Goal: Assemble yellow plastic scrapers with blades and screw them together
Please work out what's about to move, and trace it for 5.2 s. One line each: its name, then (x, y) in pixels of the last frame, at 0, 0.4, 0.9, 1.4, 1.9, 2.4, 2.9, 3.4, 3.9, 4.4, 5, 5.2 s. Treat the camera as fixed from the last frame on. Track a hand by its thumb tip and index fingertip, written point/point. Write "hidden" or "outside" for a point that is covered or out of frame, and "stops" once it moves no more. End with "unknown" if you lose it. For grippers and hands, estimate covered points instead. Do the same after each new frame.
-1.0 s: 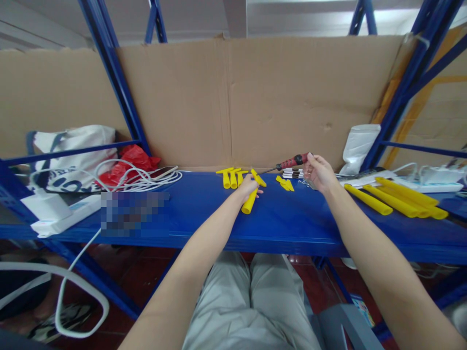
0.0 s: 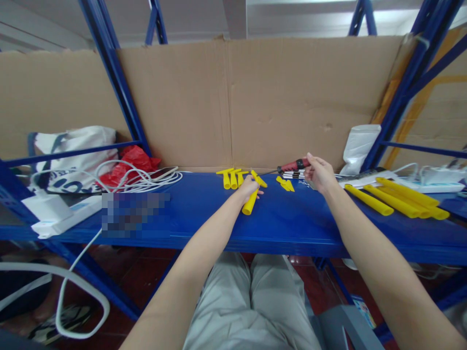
red and black screwdriver: (290, 166) (288, 165) (288, 167) (288, 170) (289, 169) (288, 164) (288, 167) (288, 164) (288, 165) (293, 174) (285, 185) (287, 189)
right hand: (306, 152)/(305, 160) (306, 152)/(307, 161) (306, 152)/(314, 164) (304, 155)/(307, 168) (303, 156)/(308, 164) (303, 153)/(306, 160) (302, 155)/(308, 164) (303, 153)/(304, 160) (302, 154)/(307, 162) (305, 156)/(315, 164) (297, 177)/(301, 181) (300, 180)/(303, 184)

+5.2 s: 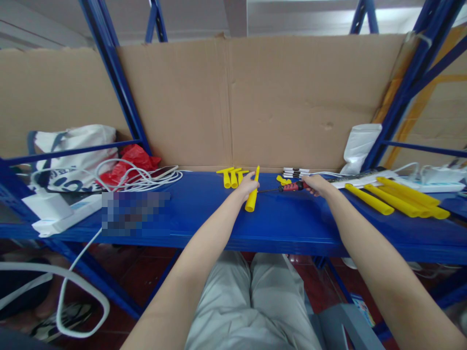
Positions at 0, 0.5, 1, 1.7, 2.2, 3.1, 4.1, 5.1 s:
black and white card sleeve: (296, 174) (296, 174) (296, 174) (296, 174) (296, 174) (295, 170) (267, 172) (266, 163)
left hand: (259, 187)/(256, 172) (260, 190)/(259, 177) (259, 186)/(257, 178) (256, 183)/(256, 178) (255, 182)/(254, 175) (256, 182)/(256, 176) (258, 171)/(261, 175) (256, 172)/(258, 171)
right hand: (301, 179)/(303, 184) (303, 186)/(306, 189) (304, 187)/(306, 191) (308, 178)/(315, 179) (302, 173)/(302, 167) (302, 167)/(299, 169) (278, 171)/(272, 169) (280, 164)/(277, 164)

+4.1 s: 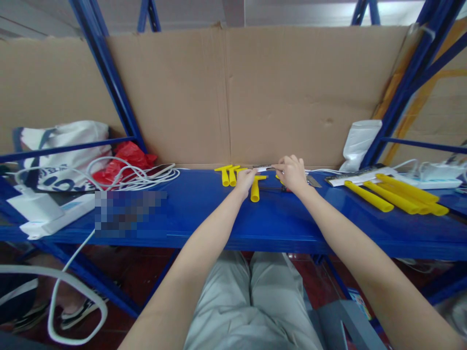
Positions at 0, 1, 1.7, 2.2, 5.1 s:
black and white card sleeve: (266, 169) (265, 160) (267, 157) (269, 155) (254, 168)
left hand: (256, 168)/(259, 172) (254, 170)/(256, 169) (262, 187)/(255, 189) (259, 185)/(253, 181) unknown
right hand: (277, 169)/(271, 167) (279, 161)/(276, 161) (280, 162)/(279, 165) (282, 161)/(281, 164) (271, 170)/(273, 174)

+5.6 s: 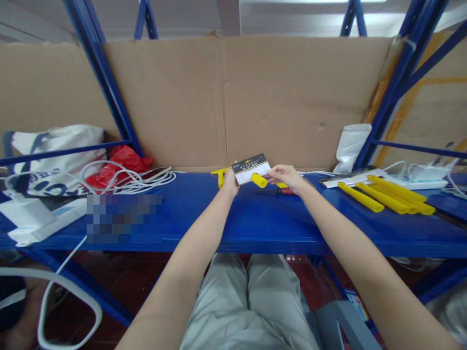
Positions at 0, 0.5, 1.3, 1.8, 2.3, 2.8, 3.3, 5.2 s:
yellow plastic scraper: (257, 179) (266, 184) (264, 189) (263, 189) (268, 190) (271, 191) (271, 190) hidden
left hand: (238, 157)/(245, 159) (255, 164)/(255, 162) (253, 167)/(250, 165) (248, 168)/(246, 168) (250, 169)/(249, 171) (250, 171)/(249, 174) (250, 172)/(249, 172) (249, 183)/(245, 173)
right hand: (265, 171)/(269, 174) (268, 165)/(271, 169) (268, 166)/(270, 170) (268, 172)/(267, 171) (267, 172)/(272, 171) (258, 181)/(259, 175) (260, 184)/(251, 181) unknown

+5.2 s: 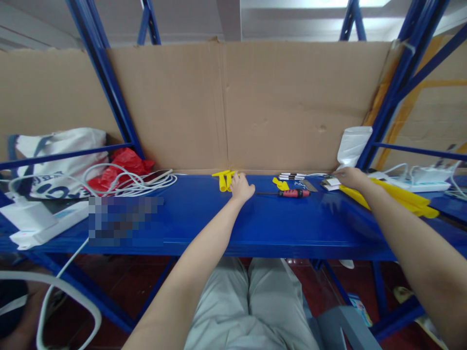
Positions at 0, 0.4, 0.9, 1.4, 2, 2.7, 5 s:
yellow plastic scraper: (236, 176) (236, 176) (237, 179) (250, 183) (255, 182) (271, 180) (258, 190)
left hand: (251, 186)/(246, 175) (247, 192)/(238, 179) (244, 191)/(245, 185) (250, 189)/(250, 190) (252, 184)/(249, 180) (264, 189)/(265, 184) (261, 191)/(266, 186)

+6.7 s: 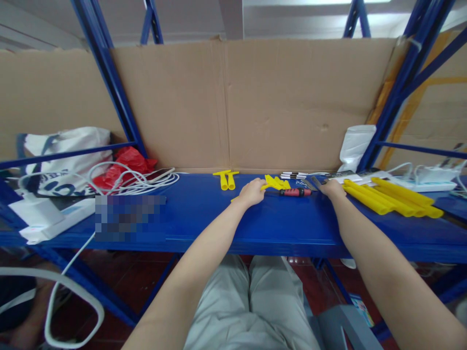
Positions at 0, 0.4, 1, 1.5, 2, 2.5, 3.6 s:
metal scraper blade: (317, 183) (317, 177) (271, 175) (271, 175) (273, 177) (275, 179) (287, 186)
right hand: (314, 183)/(322, 186) (317, 181)/(318, 182) (277, 181)/(283, 183) (278, 183)/(283, 185) (275, 187)/(282, 186) (276, 185)/(281, 186) (282, 180)/(285, 182)

